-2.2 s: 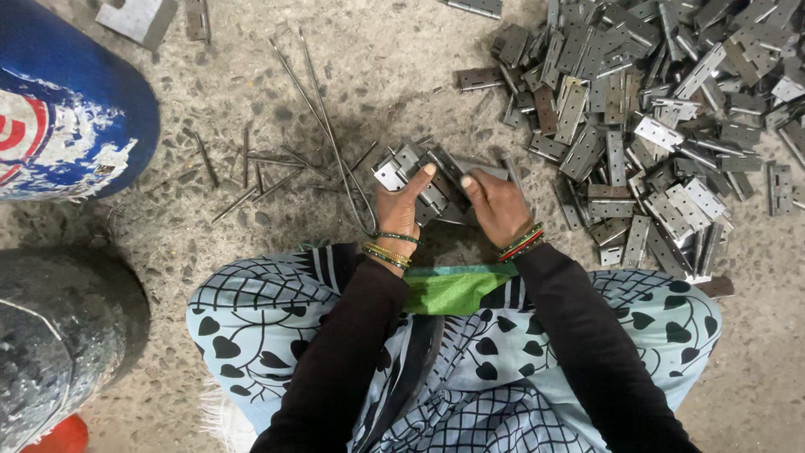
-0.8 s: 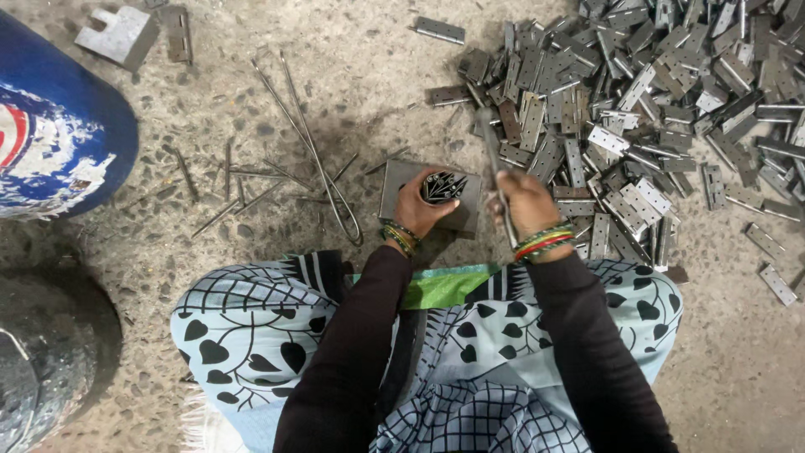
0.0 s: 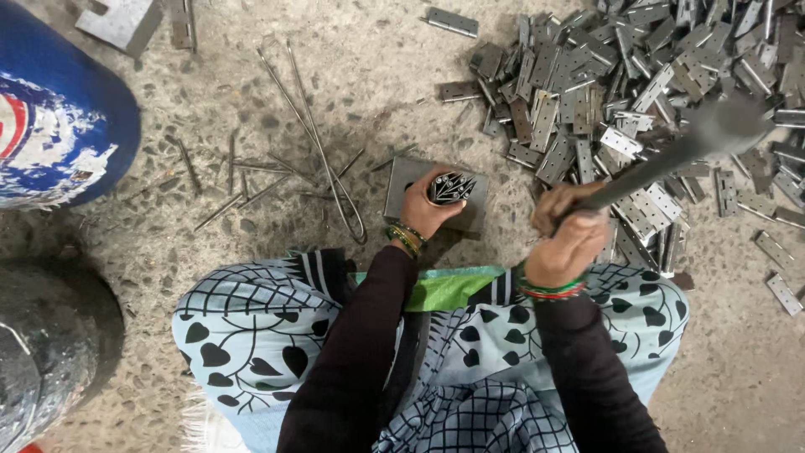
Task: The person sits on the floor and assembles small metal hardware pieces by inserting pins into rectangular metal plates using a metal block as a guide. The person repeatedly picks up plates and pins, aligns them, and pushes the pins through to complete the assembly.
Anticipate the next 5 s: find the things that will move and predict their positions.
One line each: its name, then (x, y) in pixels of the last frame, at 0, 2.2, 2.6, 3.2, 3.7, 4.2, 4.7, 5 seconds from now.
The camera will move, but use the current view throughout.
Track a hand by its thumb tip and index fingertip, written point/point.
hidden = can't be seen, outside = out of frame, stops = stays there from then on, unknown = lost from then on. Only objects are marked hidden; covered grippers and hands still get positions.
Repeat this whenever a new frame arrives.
stack of metal hinges: hidden hidden hidden hidden (504, 125) (475, 141) (427, 176) (424, 174)
right hand: (566, 217)/(543, 212) (602, 167)/(608, 162) (560, 167)/(589, 163) (491, 160)/(511, 143) (485, 133)/(502, 144) (473, 161)/(472, 166) (454, 173)/(455, 183) (515, 126)/(538, 107)

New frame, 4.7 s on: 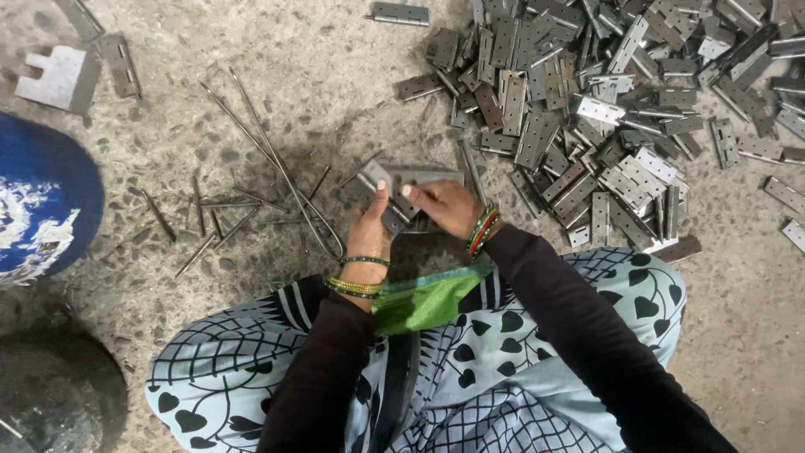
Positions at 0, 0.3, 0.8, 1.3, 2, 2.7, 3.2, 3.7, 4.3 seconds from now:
stack of metal hinges: (387, 194) (377, 199) (369, 203) (361, 206) (370, 207) (365, 212) (361, 205) (357, 199) (366, 207)
metal hinge: hidden hidden (450, 89) (431, 184) hidden hidden hidden hidden hidden
brownish metal hinge: hidden hidden hidden hidden hidden (486, 120) (408, 158) (381, 190) (396, 200)
left hand: (377, 188)/(383, 185) (379, 189)/(392, 176) (354, 182)/(375, 173) (377, 184)/(367, 193) (375, 196)/(376, 190) (374, 194)/(375, 194) (370, 194)/(374, 195) (387, 194)/(377, 188) (377, 193)/(371, 188)
right hand: (415, 186)/(421, 194) (479, 119)/(499, 95) (455, 136)/(456, 111) (423, 191)/(434, 193) (485, 108)/(516, 85) (494, 109)/(490, 92) (419, 186)/(420, 178) (400, 200)/(409, 208) (414, 173)/(416, 191)

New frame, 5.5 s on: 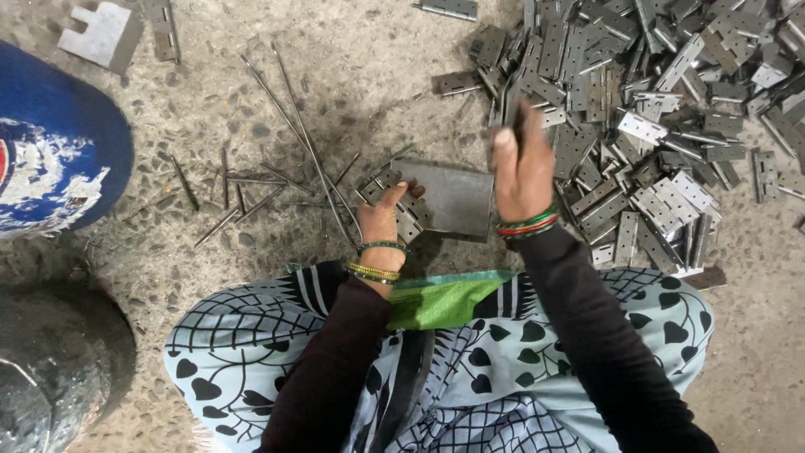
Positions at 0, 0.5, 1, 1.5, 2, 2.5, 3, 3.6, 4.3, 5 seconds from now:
metal hinge: (509, 103) (455, 192) hidden hidden hidden hidden hidden hidden hidden hidden
shiny metal hinge: hidden hidden hidden (557, 147) (474, 141) (474, 151) (461, 159) (423, 198) hidden hidden
left hand: (403, 185)/(403, 189) (412, 188)/(405, 199) (410, 195)/(403, 195) (416, 193)/(412, 192) (413, 194)/(404, 190) (410, 188)/(396, 202) (405, 189)/(394, 188) (420, 188)/(389, 195) (407, 185)/(409, 184) (404, 188)/(398, 182)
right hand: (511, 142)/(513, 119) (463, 186)/(472, 201) (487, 153)/(496, 148) (548, 167)/(580, 158) (491, 166)/(499, 145) (481, 182)/(473, 165) (464, 184)/(460, 179) (436, 198)/(448, 200) (442, 206)/(434, 188) (524, 133)/(529, 113)

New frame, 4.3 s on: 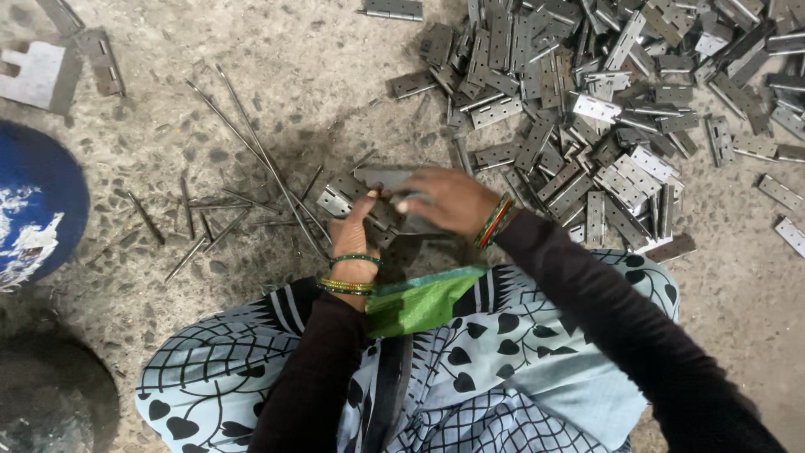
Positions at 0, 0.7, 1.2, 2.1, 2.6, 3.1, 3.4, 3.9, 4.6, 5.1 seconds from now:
stack of metal hinges: (358, 208) (353, 215) (350, 220) (360, 215) (360, 207) (349, 218) (342, 217) (342, 222) (362, 211) (363, 205)
metal hinge: hidden (474, 121) (413, 196) (384, 194) (398, 239) (396, 255) (394, 249) (433, 168) (391, 197) hidden
left hand: (374, 194)/(377, 192) (372, 198)/(366, 192) (366, 199)/(359, 192) (381, 199)/(370, 195) (377, 206)/(373, 203) (357, 196)/(352, 199) (351, 198)/(335, 193) (352, 199)/(340, 195) (384, 200)/(371, 204) (366, 195)/(366, 195)
right hand: (411, 211)/(403, 194) (483, 131)/(484, 111) (419, 216)/(426, 173) (410, 207)/(399, 189) (417, 207)/(398, 195) (396, 218)/(402, 204) (384, 264)/(413, 258) (442, 198)/(430, 178) (407, 206)/(413, 194) (387, 235)/(387, 197)

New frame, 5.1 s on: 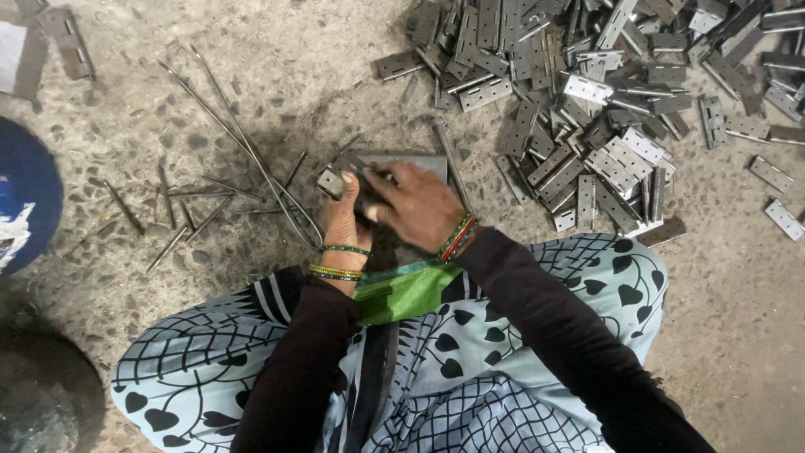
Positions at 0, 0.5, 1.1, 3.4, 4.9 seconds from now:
dark metal hammer: hidden hidden (504, 110) outside outside
stack of metal hinges: (351, 185) (389, 177) (404, 177) hidden hidden
left hand: (353, 174)/(354, 174) (418, 189)/(401, 163) (425, 188)/(415, 161) unknown
right hand: (376, 216)/(375, 177) (473, 203)/(486, 191) (510, 160)/(488, 154) (637, 203)/(645, 194) (510, 133)/(558, 111)

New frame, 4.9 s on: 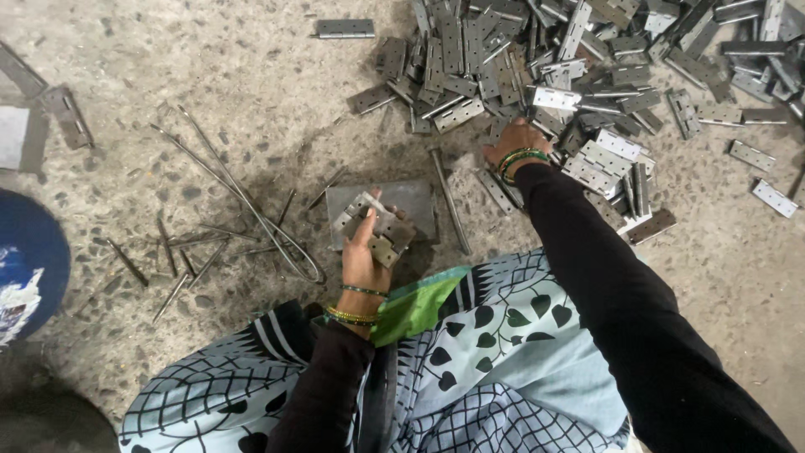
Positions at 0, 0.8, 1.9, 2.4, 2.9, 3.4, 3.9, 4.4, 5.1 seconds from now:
stack of metal hinges: (374, 228) (359, 231) (360, 226) (363, 225) (358, 219) (374, 225) (381, 226) (376, 226) (373, 219)
metal hinge: hidden (404, 154) (368, 205) hidden hidden hidden hidden hidden hidden
left hand: (369, 208)/(376, 191) (354, 209)/(359, 207) (376, 209)/(365, 205) (344, 205)/(361, 197) (371, 210)/(365, 205) (374, 206)/(371, 202) (382, 207)/(384, 205) (383, 208)/(385, 208) (385, 214)/(383, 206)
right hand: (480, 148)/(523, 121) (414, 174)/(421, 181) (390, 213)/(388, 198) (387, 206)/(388, 197) (486, 189)/(500, 166) (467, 161)/(471, 151) (468, 188)/(493, 161) (471, 186)/(494, 165) (556, 148)/(567, 131)

